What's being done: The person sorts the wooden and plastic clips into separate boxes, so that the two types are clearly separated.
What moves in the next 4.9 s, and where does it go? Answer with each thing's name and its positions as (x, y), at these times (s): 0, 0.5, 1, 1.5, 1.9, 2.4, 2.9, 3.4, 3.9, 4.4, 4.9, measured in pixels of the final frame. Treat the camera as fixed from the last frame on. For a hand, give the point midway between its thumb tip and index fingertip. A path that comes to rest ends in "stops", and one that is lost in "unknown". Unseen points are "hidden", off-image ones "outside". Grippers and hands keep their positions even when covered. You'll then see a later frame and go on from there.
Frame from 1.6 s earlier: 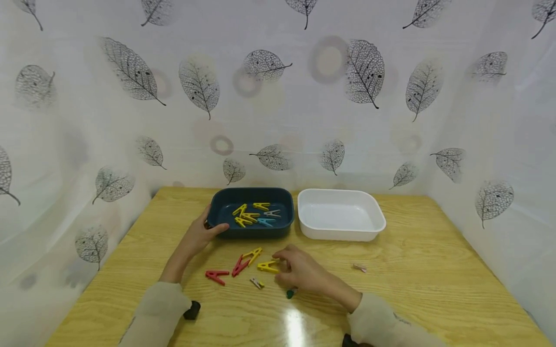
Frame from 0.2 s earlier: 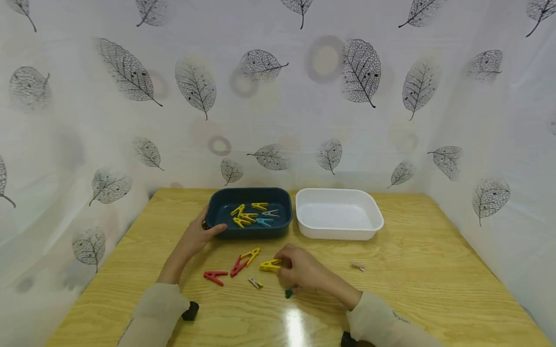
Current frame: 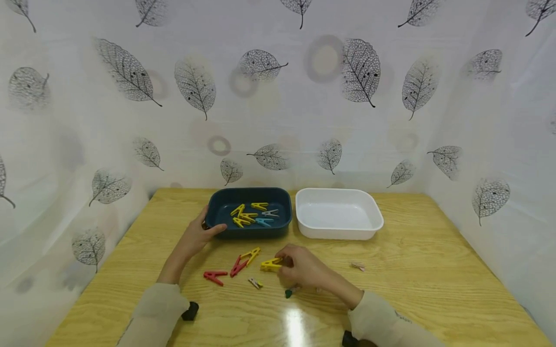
yellow plastic clip: (271, 264) (272, 262) (272, 256) (273, 242) (275, 228) (275, 213) (275, 197) (273, 189) (274, 185) (273, 187) (271, 207)
right hand: (276, 266) (278, 263) (278, 256) (278, 245) (280, 231) (280, 215) (279, 199) (277, 191) stops

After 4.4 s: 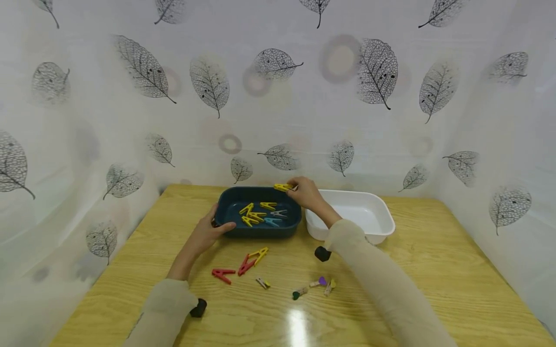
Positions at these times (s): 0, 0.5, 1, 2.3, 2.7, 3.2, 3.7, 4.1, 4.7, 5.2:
yellow plastic clip: (283, 187) (282, 207) stops
right hand: (287, 187) (286, 189) (289, 189) (277, 212) (273, 228) (272, 242) (269, 248) (265, 250) (261, 254) (261, 259)

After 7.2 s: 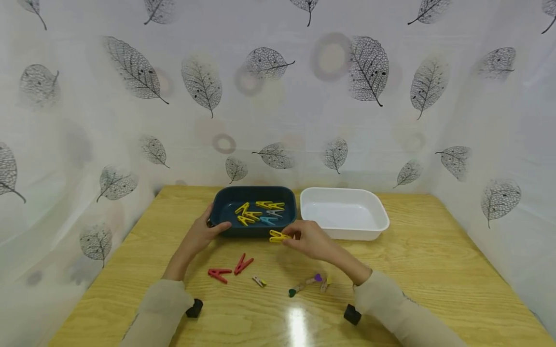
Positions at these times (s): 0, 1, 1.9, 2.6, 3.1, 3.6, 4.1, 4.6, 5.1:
yellow plastic clip: (279, 236) (260, 214) (239, 209) (228, 209) (232, 221) stops
right hand: (281, 241) (262, 217) (242, 214) (231, 213) (231, 214) (235, 211) (234, 213) (237, 220) (240, 237)

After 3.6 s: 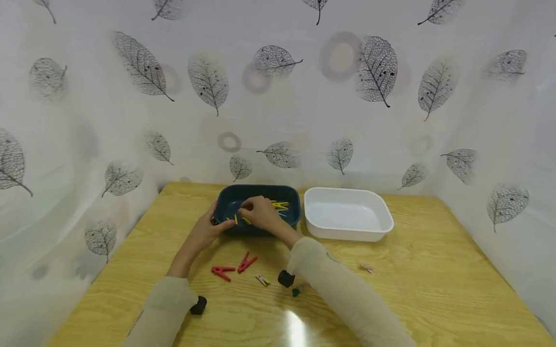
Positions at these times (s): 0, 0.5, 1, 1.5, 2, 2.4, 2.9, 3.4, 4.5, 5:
red plastic clip: (245, 263) (245, 263) (245, 263) (245, 263) (245, 263) (245, 263) (245, 263) (245, 264) (264, 254) (278, 241)
right hand: (239, 210) (238, 212) (242, 219) (245, 236) (250, 247) (251, 253) (249, 257) (250, 260) (270, 252) (282, 241)

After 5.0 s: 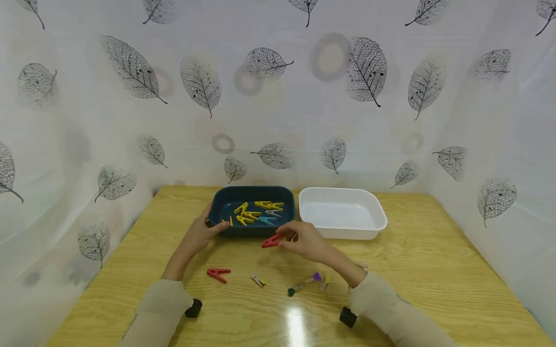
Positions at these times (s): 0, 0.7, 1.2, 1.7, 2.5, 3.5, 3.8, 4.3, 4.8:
red plastic clip: (272, 241) (279, 221) (279, 210) (275, 201) (263, 192) (256, 207) stops
right hand: (276, 241) (285, 220) (285, 210) (278, 203) (264, 194) (258, 195) (260, 195) (261, 194) (266, 193)

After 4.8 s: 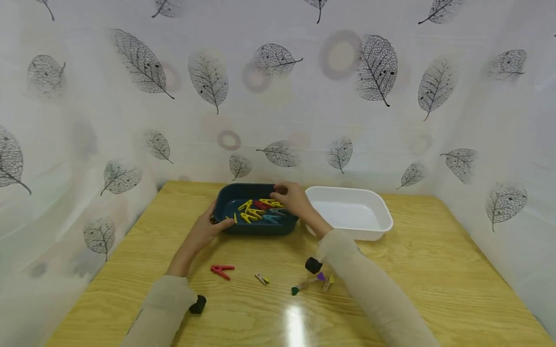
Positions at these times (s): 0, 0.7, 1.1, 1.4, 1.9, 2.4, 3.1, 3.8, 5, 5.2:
red plastic clip: (222, 271) (222, 271) (222, 271) (222, 271) (222, 271) (222, 271) (221, 271) (221, 270) (250, 241) (257, 235)
right hand: (271, 192) (268, 204) (258, 219) (251, 229) (239, 246) (229, 261) (225, 272) (226, 274) (253, 243) (260, 237)

